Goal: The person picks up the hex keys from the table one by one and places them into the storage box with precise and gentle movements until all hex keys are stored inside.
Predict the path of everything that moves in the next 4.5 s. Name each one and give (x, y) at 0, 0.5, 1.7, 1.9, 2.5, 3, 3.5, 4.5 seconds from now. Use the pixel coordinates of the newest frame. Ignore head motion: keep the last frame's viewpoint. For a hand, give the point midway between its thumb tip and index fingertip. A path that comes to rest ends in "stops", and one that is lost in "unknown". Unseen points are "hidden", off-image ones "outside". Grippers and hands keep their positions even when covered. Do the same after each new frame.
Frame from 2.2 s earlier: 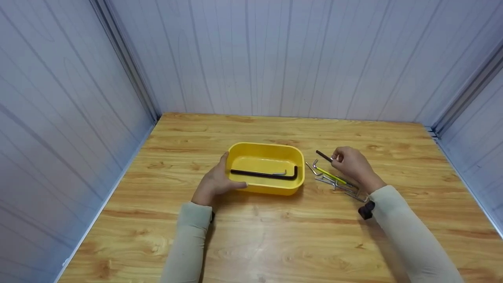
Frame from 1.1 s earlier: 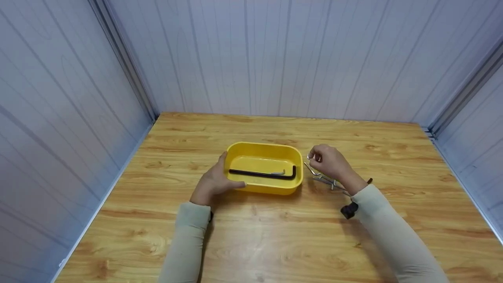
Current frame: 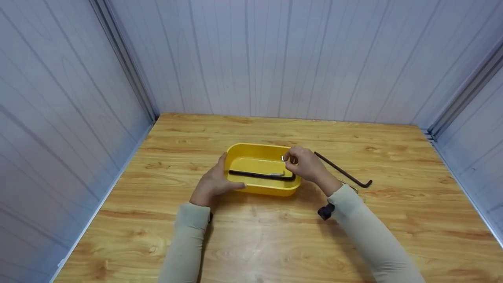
tiny silver hex key: (284, 159) (278, 164) (276, 174) (277, 174) (276, 176) (276, 175) (277, 174) hidden
right hand: (284, 161) (277, 166) (275, 173) (276, 173) (276, 173) (276, 173) (275, 173) (270, 167)

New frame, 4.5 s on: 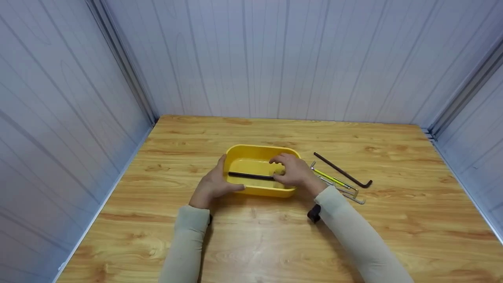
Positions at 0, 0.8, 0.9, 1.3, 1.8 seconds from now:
right hand: (269, 169) (279, 159) (280, 158) (289, 155) (303, 156)

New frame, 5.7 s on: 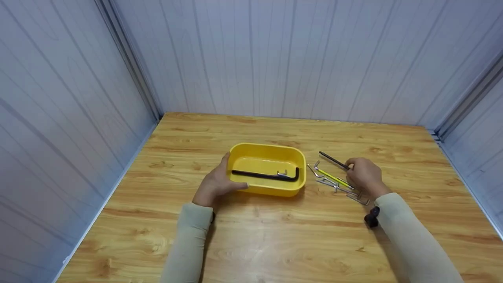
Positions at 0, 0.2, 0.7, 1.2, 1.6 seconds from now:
long dark brown hex key: (343, 166) (344, 166) (340, 161) (335, 158) (329, 156)
right hand: (345, 167) (343, 167) (339, 162) (334, 158) (328, 156)

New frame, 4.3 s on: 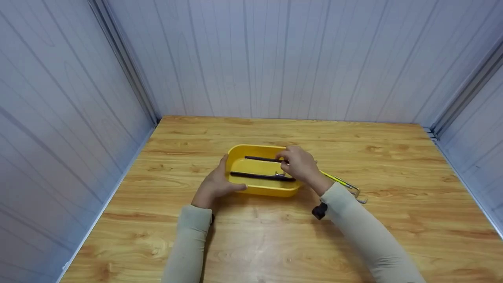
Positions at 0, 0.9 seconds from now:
long dark brown hex key: (277, 161) (266, 167)
right hand: (277, 161) (266, 166)

